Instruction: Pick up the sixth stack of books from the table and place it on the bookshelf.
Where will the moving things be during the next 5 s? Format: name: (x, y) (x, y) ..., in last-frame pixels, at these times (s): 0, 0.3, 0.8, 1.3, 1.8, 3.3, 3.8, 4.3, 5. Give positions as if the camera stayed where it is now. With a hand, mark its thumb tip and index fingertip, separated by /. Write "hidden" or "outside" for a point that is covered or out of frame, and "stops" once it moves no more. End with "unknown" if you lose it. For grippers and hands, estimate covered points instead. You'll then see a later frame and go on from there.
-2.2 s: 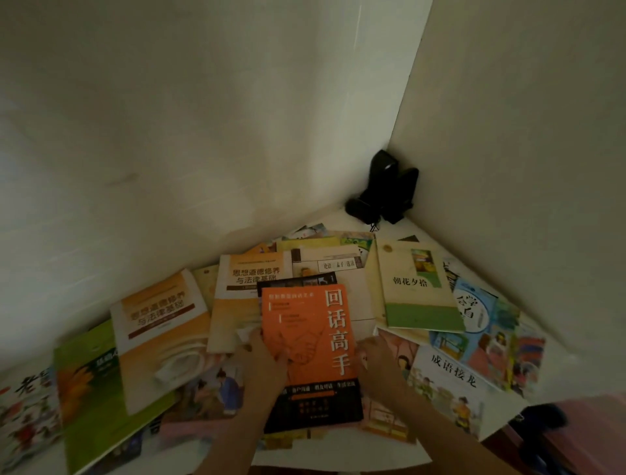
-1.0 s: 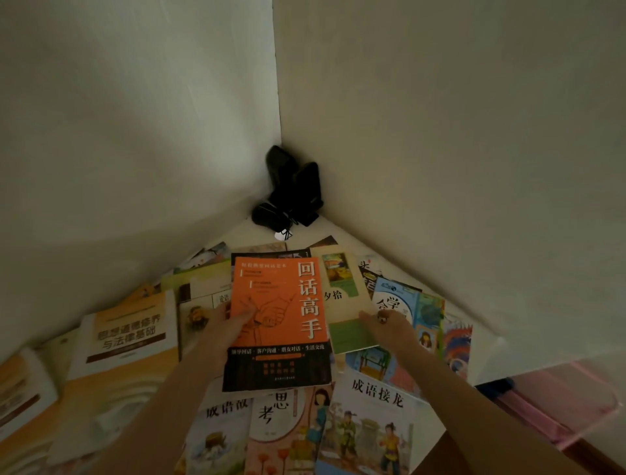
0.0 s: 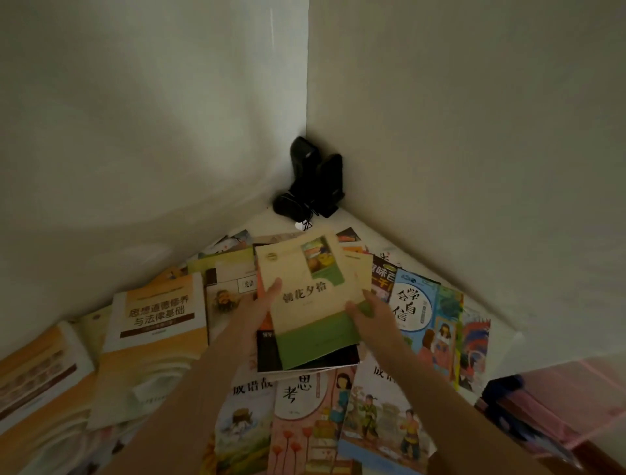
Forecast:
stack of books with cream-green and orange-black covers: (307, 302) (307, 304) (263, 269) (275, 286) (133, 276) hidden hidden hidden hidden
left hand: (282, 278)/(277, 292) (288, 295)/(272, 293) (241, 279)/(215, 241) (254, 302)/(230, 261) (96, 312)/(67, 271) unknown
right hand: (347, 299)/(355, 288) (327, 323)/(344, 308) (294, 278)/(302, 254) (292, 304)/(297, 275) (192, 297)/(202, 250) unknown

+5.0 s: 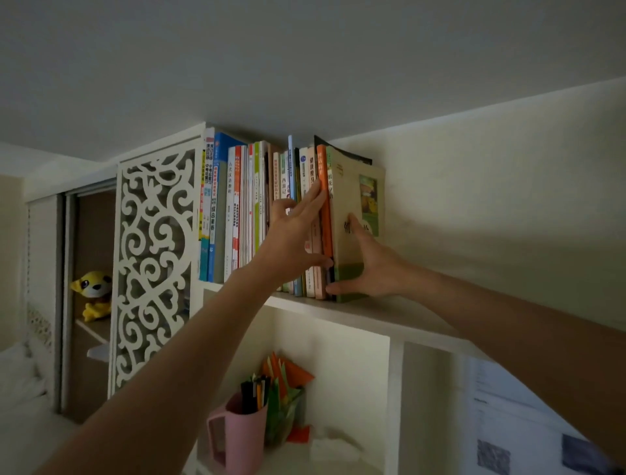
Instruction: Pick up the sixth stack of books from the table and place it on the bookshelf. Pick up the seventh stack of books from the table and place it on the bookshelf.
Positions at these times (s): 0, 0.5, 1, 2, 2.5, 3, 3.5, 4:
stack of books with cream-green and orange-black covers: (350, 223) (373, 292) hidden hidden hidden hidden hidden hidden
left hand: (327, 261)/(322, 185) outside outside outside outside outside outside outside
right hand: (322, 290)/(350, 211) outside outside outside outside unknown

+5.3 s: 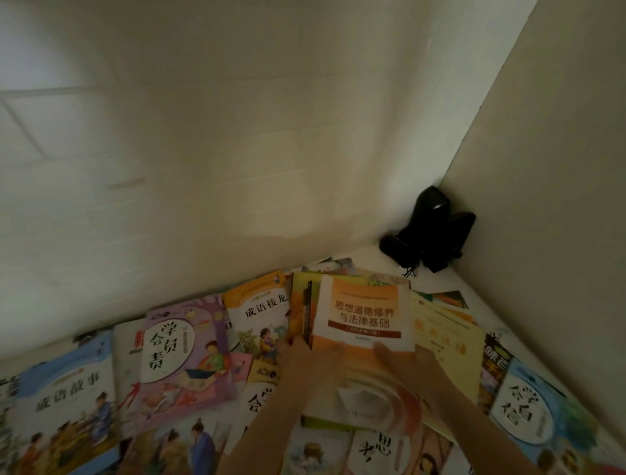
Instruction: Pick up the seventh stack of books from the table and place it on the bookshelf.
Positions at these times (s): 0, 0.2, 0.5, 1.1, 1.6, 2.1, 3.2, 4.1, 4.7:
stack of books with orange-white textbook cover: (362, 351) (365, 349) (356, 321) (353, 313) (345, 320) (114, 308) hidden hidden hidden
left hand: (344, 338)/(298, 332) (348, 338)/(317, 317) (331, 321)/(279, 264) (323, 351)/(299, 301) (308, 348)/(295, 303) (72, 371)/(42, 304) unknown
right hand: (374, 344)/(382, 339) (379, 345)/(381, 336) (377, 325)/(400, 290) (360, 349)/(359, 328) (350, 357)/(356, 339) (163, 362)/(186, 267) unknown

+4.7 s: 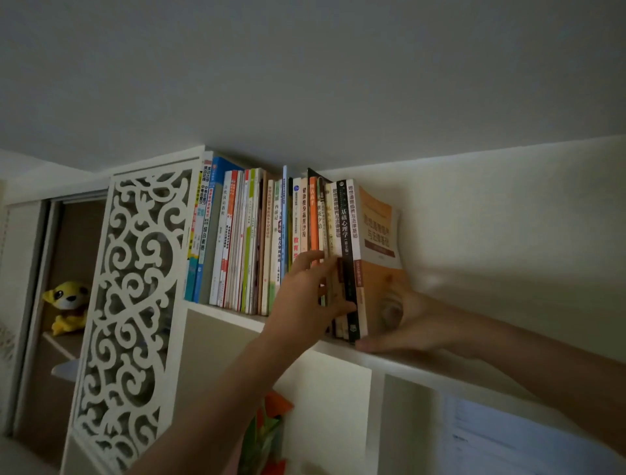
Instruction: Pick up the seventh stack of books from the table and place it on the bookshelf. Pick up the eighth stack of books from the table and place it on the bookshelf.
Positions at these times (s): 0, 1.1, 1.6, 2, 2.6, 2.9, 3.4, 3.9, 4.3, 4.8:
stack of books with orange-white textbook cover: (364, 262) (358, 259) (378, 324) hidden hidden hidden hidden hidden hidden hidden
left hand: (351, 300)/(338, 248) (329, 310)/(334, 248) outside outside outside outside outside unknown
right hand: (359, 350)/(363, 270) (336, 307)/(361, 229) outside unknown

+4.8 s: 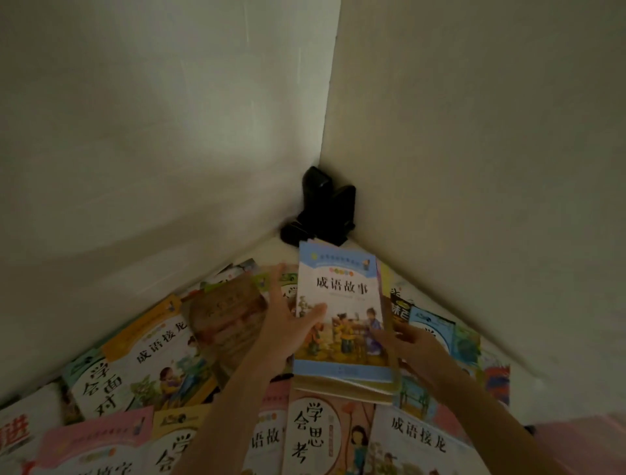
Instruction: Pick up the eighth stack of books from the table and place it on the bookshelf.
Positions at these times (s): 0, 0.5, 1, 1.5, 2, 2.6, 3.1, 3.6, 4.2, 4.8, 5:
stack of books with blue idiom storybook cover: (342, 315) (343, 336) (383, 344) (457, 376) (478, 390) (305, 310) (140, 377) (128, 362) (42, 364) hidden hidden
left hand: (324, 306)/(289, 267) (333, 326)/(317, 328) (379, 329)/(359, 315) (456, 351)/(414, 325) (469, 377)/(424, 326) (280, 316)/(252, 268) (121, 404)/(81, 370) (110, 396)/(80, 359) (10, 425)/outside unknown
right hand: (366, 332)/(370, 327) (370, 350)/(373, 350) (394, 346)/(388, 346) (465, 384)/(480, 379) (477, 401)/(486, 409) (316, 324)/(338, 282) (169, 390)/(194, 367) (173, 367)/(185, 337) (89, 382)/(122, 323) unknown

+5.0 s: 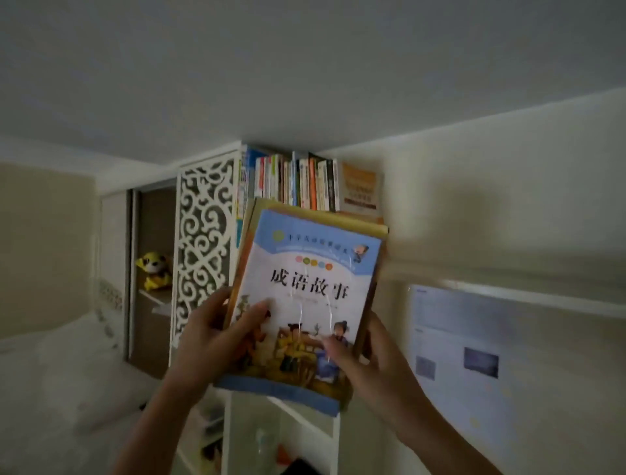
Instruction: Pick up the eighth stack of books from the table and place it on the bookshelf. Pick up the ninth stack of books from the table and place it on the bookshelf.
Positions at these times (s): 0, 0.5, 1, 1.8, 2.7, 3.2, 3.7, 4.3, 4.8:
stack of books with blue idiom storybook cover: (303, 306) (374, 185) (378, 211) (359, 213) (361, 212) (359, 221) hidden hidden hidden
left hand: (274, 305)/(262, 297) (354, 190)/(345, 200) (355, 237)/(355, 214) (354, 231)/(345, 209) (352, 254)/(351, 209) (383, 312)/(388, 308) outside outside outside
right hand: (323, 337)/(336, 307) (399, 202)/(399, 185) (405, 231)/(396, 221) (350, 217)/(362, 198) (358, 232)/(371, 202) (387, 293)/(379, 293) outside outside unknown

